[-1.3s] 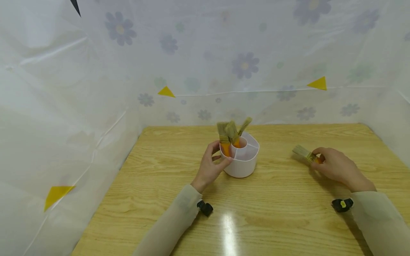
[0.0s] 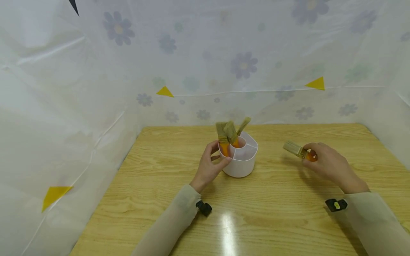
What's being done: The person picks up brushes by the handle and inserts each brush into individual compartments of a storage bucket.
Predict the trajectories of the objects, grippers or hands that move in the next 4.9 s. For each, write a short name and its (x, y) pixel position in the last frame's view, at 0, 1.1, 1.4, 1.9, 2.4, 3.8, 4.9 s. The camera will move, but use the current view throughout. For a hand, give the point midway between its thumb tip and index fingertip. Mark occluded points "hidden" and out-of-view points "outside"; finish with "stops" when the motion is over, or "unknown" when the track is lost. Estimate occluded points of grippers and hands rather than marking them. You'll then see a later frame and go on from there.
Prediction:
paintbrush with orange handle: (302, 153) (297, 152) (294, 151) (290, 150) (283, 146) (265, 136) (249, 131)
right hand: (305, 155) (300, 155) (296, 154) (292, 154) (285, 149) (267, 138) (251, 133)

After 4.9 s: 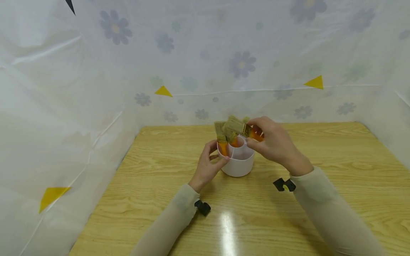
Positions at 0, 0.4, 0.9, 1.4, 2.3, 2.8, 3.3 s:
paintbrush with orange handle: (247, 131) (244, 130) (239, 128) (236, 128) (233, 129) (234, 131) (236, 134)
right hand: (249, 132) (245, 133) (240, 131) (238, 130) (234, 131) (234, 134) (235, 137)

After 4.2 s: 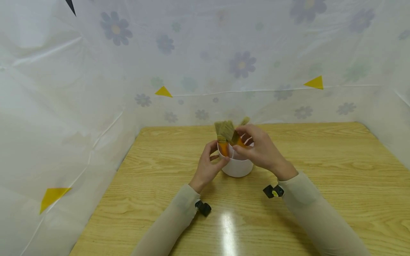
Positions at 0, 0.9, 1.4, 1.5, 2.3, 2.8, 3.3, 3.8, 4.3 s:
paintbrush with orange handle: (236, 138) (236, 143) (237, 145) (237, 145) (236, 150) stops
right hand: (236, 140) (236, 145) (235, 147) (235, 147) (236, 150) stops

